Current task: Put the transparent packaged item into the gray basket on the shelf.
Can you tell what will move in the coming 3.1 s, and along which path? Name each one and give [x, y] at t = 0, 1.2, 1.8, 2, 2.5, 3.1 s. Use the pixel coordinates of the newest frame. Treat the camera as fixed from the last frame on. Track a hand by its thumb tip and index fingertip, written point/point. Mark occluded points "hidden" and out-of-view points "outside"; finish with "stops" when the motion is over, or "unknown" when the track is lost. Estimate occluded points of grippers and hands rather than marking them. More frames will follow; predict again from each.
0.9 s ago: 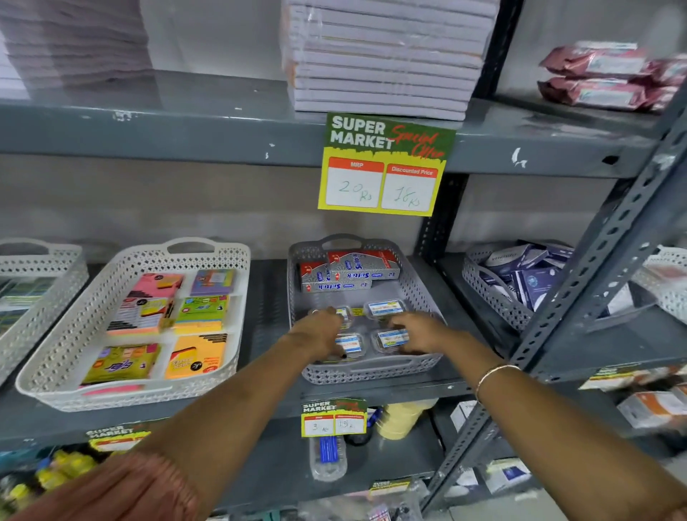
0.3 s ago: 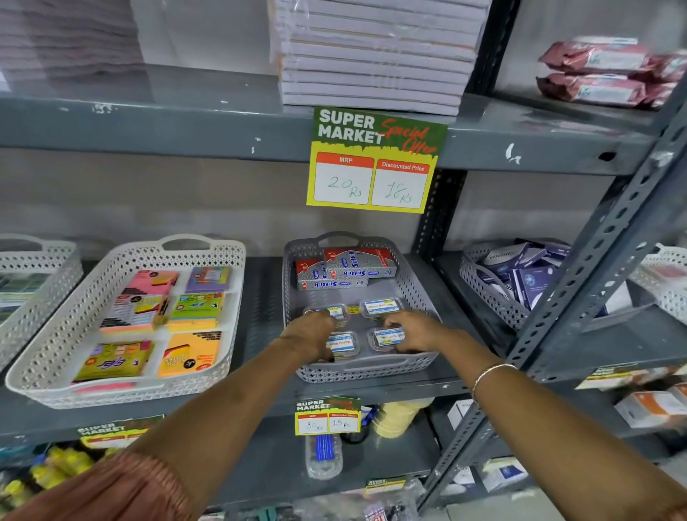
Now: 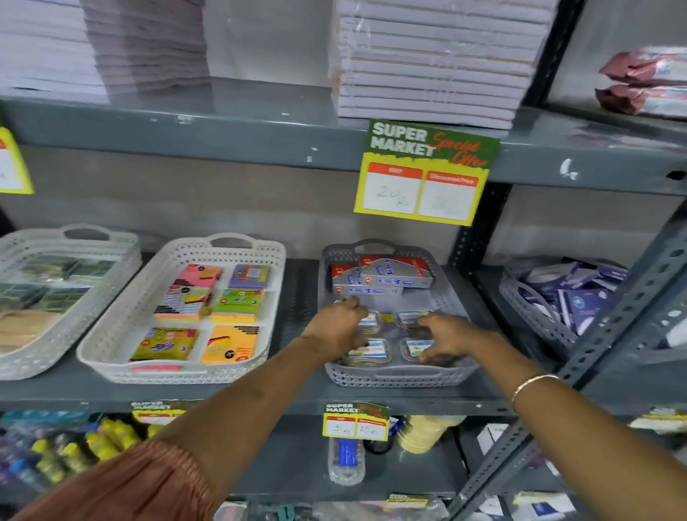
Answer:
small clear plastic box with blue label: [421, 349] [391, 349] [391, 349] hidden hidden hidden
left hand: [364, 337]/[363, 312] [166, 353]/[182, 323] [149, 318]/[157, 289] [44, 281]/[51, 258] outside outside
right hand: [418, 359]/[415, 330] [232, 361]/[242, 324] [195, 325]/[209, 289] [126, 288]/[137, 261] [19, 347]/[36, 307] [24, 354]/[34, 306]

